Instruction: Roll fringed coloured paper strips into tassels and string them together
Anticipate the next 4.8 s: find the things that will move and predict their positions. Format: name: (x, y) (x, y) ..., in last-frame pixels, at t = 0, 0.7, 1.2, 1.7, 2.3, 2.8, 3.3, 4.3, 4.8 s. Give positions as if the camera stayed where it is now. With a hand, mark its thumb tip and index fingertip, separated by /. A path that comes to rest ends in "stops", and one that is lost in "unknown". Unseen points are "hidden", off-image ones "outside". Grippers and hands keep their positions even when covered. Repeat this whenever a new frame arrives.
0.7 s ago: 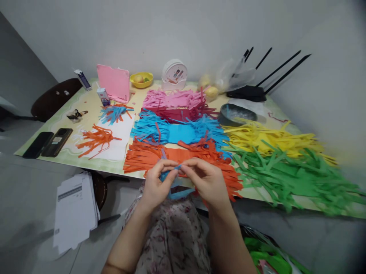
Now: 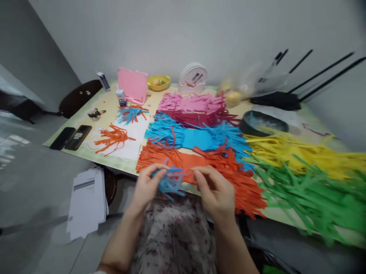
blue paper tassel: (170, 181) (105, 145) (112, 143) stops
dark red fringed paper strip: (194, 119) (194, 119) (194, 119) (201, 116) (200, 116) (200, 116) (200, 115) (150, 62) (175, 126)
left hand: (157, 167)/(159, 168) (122, 140)/(127, 139) (191, 108)/(193, 110) (194, 126)/(197, 121) (196, 123)/(194, 123) (196, 121)/(195, 122) (196, 121)/(195, 121) (135, 50)/(139, 48) (167, 127)/(172, 125)
right hand: (195, 175)/(191, 176) (205, 163)/(201, 162) (202, 105)/(197, 106) (206, 122)/(204, 124) (207, 120)/(204, 122) (207, 120)/(204, 122) (205, 120)/(206, 120) (200, 103)/(200, 104) (181, 132)/(174, 114)

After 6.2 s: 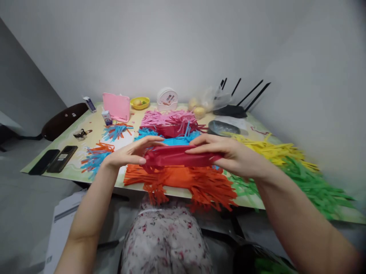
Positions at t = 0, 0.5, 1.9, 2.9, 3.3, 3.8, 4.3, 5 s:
dark red fringed paper strip: (178, 156) (180, 161) (181, 161) (181, 164) (181, 164) (180, 164) (179, 163) (180, 170)
left hand: (154, 158)/(164, 146) (171, 157)/(165, 161) (167, 157)/(170, 156) (168, 164)/(167, 161) (167, 162)/(168, 163) (168, 165)/(170, 164) (169, 162)/(169, 162) (171, 168)/(176, 165)
right hand: (212, 158)/(185, 157) (188, 160)/(186, 157) (197, 160)/(192, 160) (193, 164)/(192, 165) (195, 167)/(192, 166) (192, 164)/(188, 161) (191, 163)/(188, 162) (194, 174)/(184, 177)

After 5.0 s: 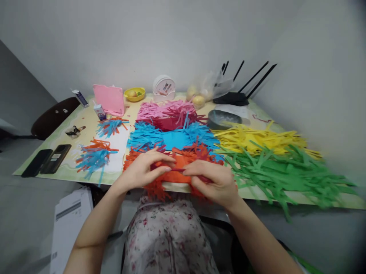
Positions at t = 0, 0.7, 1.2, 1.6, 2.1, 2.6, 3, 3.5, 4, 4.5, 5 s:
dark red fringed paper strip: (178, 169) (171, 160) (179, 141) (167, 138) (170, 136) (175, 143) (171, 157) (169, 164) (168, 168) (166, 170) (166, 180)
left hand: (168, 168)/(174, 164) (164, 162)/(172, 161) (175, 141)/(177, 141) (158, 121)/(158, 126) (170, 131)/(168, 130) (173, 139)/(174, 142) (170, 153)/(171, 156) (168, 159)/(172, 159) (165, 162)/(169, 163) (168, 162)/(170, 163) (168, 164)/(170, 164)
right hand: (193, 173)/(183, 177) (170, 169)/(171, 170) (178, 142)/(174, 140) (210, 106)/(212, 104) (210, 110)/(211, 109) (178, 138)/(178, 139) (173, 152)/(174, 152) (171, 157)/(171, 158) (168, 160)/(170, 160) stops

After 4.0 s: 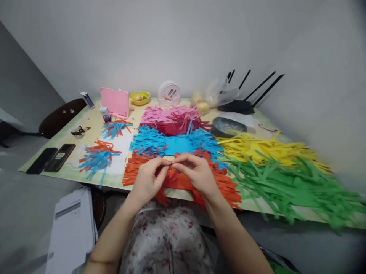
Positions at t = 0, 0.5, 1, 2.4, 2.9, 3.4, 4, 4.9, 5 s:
dark red fringed paper strip: (171, 174) (169, 176) (168, 186) hidden (109, 130) (114, 129) stops
dark red fringed paper strip: (171, 129) (171, 129) (171, 129) (171, 129) (171, 129) (178, 127) (179, 126) (174, 115) (168, 111)
right hand: (171, 166)/(173, 166) (173, 167)/(173, 166) (174, 166)/(173, 165) (180, 151)/(179, 148) (187, 130)/(186, 131) (184, 132)/(182, 132) (186, 129)/(186, 131) unknown

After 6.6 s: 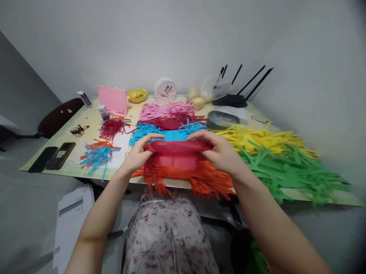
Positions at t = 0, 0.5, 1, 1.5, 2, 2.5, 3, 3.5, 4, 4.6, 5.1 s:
dark red fringed paper strip: (176, 152) (179, 154) (174, 163) (176, 165) (177, 156) (177, 155) (178, 153) (179, 152) (179, 154) (180, 153) (179, 162)
left hand: (156, 150)/(163, 141) (154, 155)/(158, 161) (147, 167)/(159, 175) (169, 169)/(167, 168) (164, 156)/(169, 156) (158, 155)/(159, 163) (165, 155)/(165, 152) (164, 154)/(167, 155) (167, 156)/(166, 155) (166, 157)/(172, 157) (172, 164)/(177, 162)
right hand: (204, 153)/(186, 143) (204, 152)/(190, 157) (182, 169)/(176, 161) (184, 169)/(190, 172) (192, 155)/(185, 155) (198, 159)/(191, 166) (189, 157)/(187, 152) (193, 155)/(187, 156) (192, 156)/(188, 154) (190, 158)/(187, 157) (194, 169)/(183, 172)

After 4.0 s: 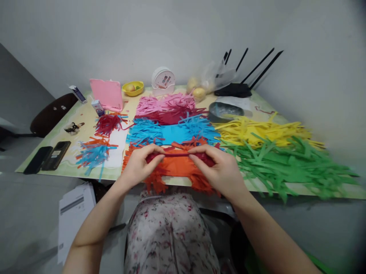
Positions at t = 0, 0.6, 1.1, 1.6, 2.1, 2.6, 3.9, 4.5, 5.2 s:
dark red fringed paper strip: (177, 155) (178, 155) (178, 166) (178, 173) (180, 169) (165, 147) (177, 153) (174, 166) (168, 184)
left hand: (164, 156)/(164, 155) (163, 158)/(170, 157) (169, 166)/(176, 163) (169, 170)/(178, 170) (173, 157)/(180, 154) (149, 136)/(153, 138) (173, 138)/(173, 140) (174, 152)/(175, 154) (168, 161)/(167, 162)
right hand: (192, 156)/(187, 154) (190, 158)/(186, 157) (194, 171)/(182, 175) (181, 172)/(177, 176) (176, 161)/(171, 162) (202, 111)/(198, 114) (209, 103)/(207, 105) (179, 150)/(180, 151) (169, 156)/(171, 160)

